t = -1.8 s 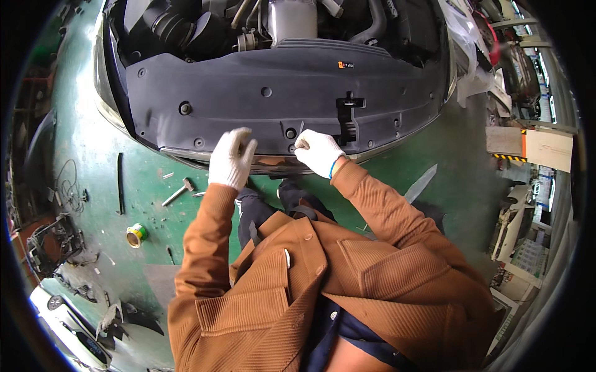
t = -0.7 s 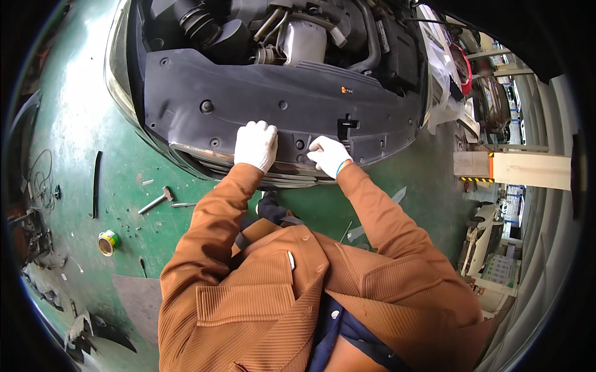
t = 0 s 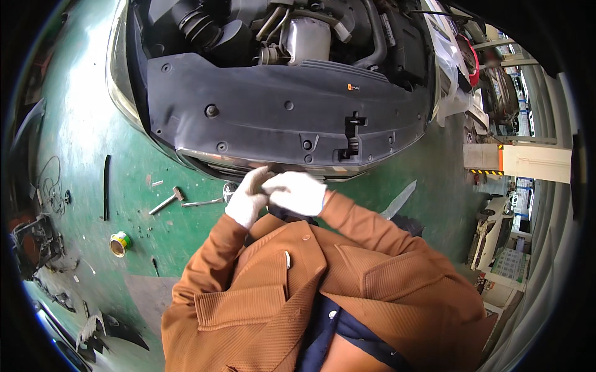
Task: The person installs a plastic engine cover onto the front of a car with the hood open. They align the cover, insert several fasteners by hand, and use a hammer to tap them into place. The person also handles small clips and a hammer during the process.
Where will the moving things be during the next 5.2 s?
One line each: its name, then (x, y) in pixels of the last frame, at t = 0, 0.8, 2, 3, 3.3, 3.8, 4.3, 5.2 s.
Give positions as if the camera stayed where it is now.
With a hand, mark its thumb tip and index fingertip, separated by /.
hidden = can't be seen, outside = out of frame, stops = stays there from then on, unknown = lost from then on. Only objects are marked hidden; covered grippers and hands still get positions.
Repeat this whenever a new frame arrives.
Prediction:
left hand: (264, 202)/(268, 170) (205, 147)/(203, 155) (234, 297)/(239, 303) (166, 273)/(169, 273) (169, 243)/(172, 242) (167, 235)/(171, 235) (163, 237)/(167, 235) (160, 236)/(163, 234)
right hand: (273, 197)/(269, 189) (231, 144)/(236, 140) (224, 157)/(234, 149) (145, 232)/(151, 228) (146, 219)/(151, 214) (151, 234)/(150, 230) (150, 225)/(151, 222) (143, 229)/(143, 225)

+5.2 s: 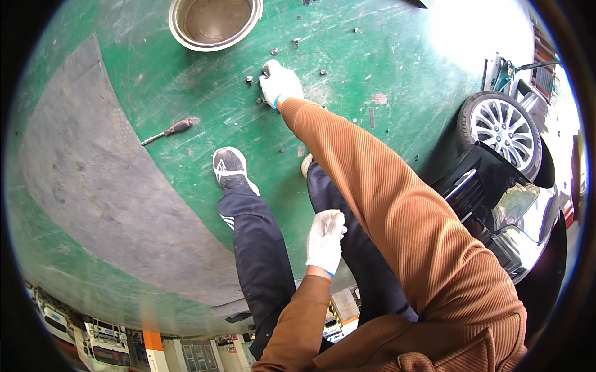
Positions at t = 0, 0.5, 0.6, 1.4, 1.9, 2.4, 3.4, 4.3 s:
left hand: (338, 215)/(338, 213) (336, 213)/(336, 213) (335, 211)/(335, 211) (309, 199)/(310, 197) (318, 204)/(315, 202) (323, 209)/(320, 205) (331, 274)/(332, 270) unknown
right hand: (263, 77)/(267, 71) (247, 85)/(254, 85) (249, 83)/(254, 83) (315, 202)/(318, 198) (324, 201)/(316, 197) (332, 206)/(325, 207) (354, 278)/(348, 270) unknown

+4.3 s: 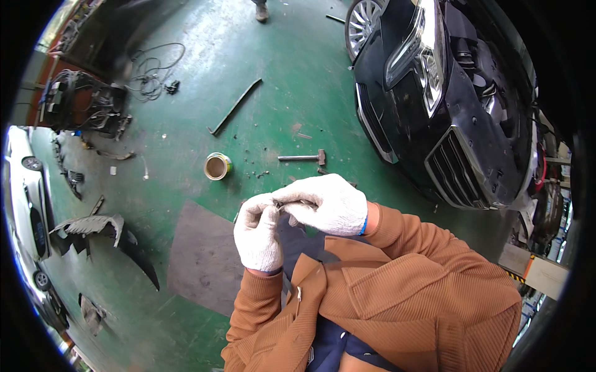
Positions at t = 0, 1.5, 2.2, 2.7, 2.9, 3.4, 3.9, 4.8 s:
small black push clip: (278, 205) (508, 156) (502, 165) (507, 157) (506, 156) (500, 159) (498, 183) (494, 209)
left hand: (271, 208)/(269, 203) (506, 153)/(505, 154) (501, 163)/(498, 162) (504, 152)/(502, 156) (501, 151)/(500, 155) (497, 154)/(495, 158) (490, 170)/(489, 174) (468, 150)/(464, 151)
right hand: (291, 208)/(275, 200) (511, 161)/(509, 154) (504, 167)/(502, 163) (512, 160)/(511, 153) (511, 159)/(510, 152) (504, 161)/(503, 157) (496, 175)/(496, 173) (494, 208)/(493, 206)

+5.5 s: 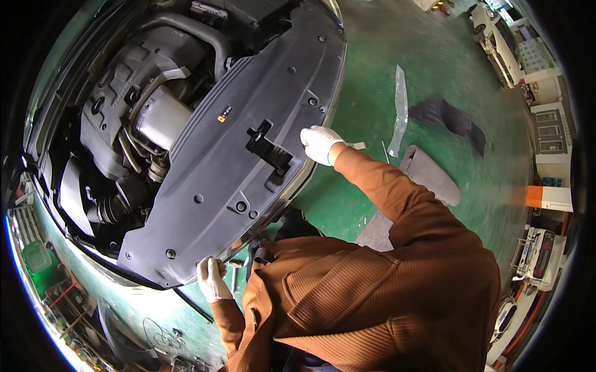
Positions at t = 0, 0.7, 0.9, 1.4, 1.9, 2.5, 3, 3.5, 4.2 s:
black plastic engine cover panel: (226, 174) (226, 174) (226, 174) (226, 174) (226, 174) (226, 174) (211, 183) (187, 176) (198, 196)
left hand: (211, 259)/(213, 258) (208, 259)/(209, 258) (211, 257)/(213, 258) (207, 262)/(209, 261) (169, 278)/(171, 280) (187, 276)/(178, 276) (191, 280)/(178, 277) (185, 297)/(170, 290) (192, 299)/(173, 293)
right hand: (310, 144)/(308, 143) (301, 152)/(303, 143) (303, 148)/(304, 140) (303, 144)/(305, 133) (281, 203)/(282, 200) (141, 262)/(136, 244) (124, 255)/(123, 237) (112, 252)/(113, 248) (110, 255)/(110, 251)

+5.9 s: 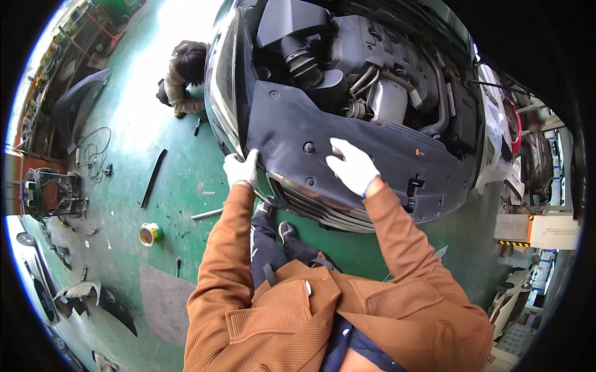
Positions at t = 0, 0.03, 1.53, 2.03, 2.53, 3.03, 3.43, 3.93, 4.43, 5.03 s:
flat metal pry tool: hidden hidden hidden hidden hidden hidden hidden hidden (493, 233) (476, 121)
left hand: (256, 150)/(238, 159) (257, 151)/(239, 159) (249, 297)/(247, 299) (260, 318)/(266, 321) (236, 320)/(240, 324) (223, 293)/(222, 296) (294, 280)/(288, 283) (423, 236)/(417, 232) (478, 235)/(479, 224) (463, 128)/(456, 128)
right hand: (330, 160)/(333, 143) (323, 155)/(326, 137) (314, 159)/(309, 134) (315, 151)/(314, 128) (332, 268)/(332, 267) (358, 291)/(355, 294) (376, 305)/(373, 308) (388, 310)/(387, 309) (494, 236)/(496, 230) (485, 190)/(482, 189)

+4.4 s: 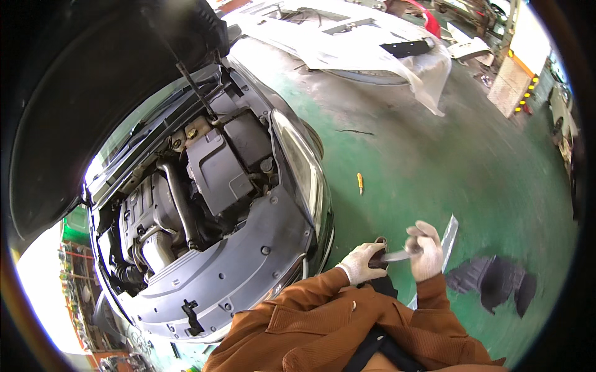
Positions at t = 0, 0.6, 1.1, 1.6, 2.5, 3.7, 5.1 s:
flat metal pry tool: (395, 256) (212, 169) (204, 159) stops
left hand: (382, 266)/(378, 245) (221, 188)/(217, 197) (214, 191)/(199, 196) (273, 174)/(265, 185) (276, 176)/(270, 183) (261, 147)/(272, 138) (270, 144)/(275, 139)
right hand: (422, 240)/(418, 227) (378, 162)/(376, 164) (303, 101)/(301, 102) (212, 95)/(208, 98) (214, 93)/(210, 97) (211, 108)/(207, 112) (166, 126)/(165, 128)

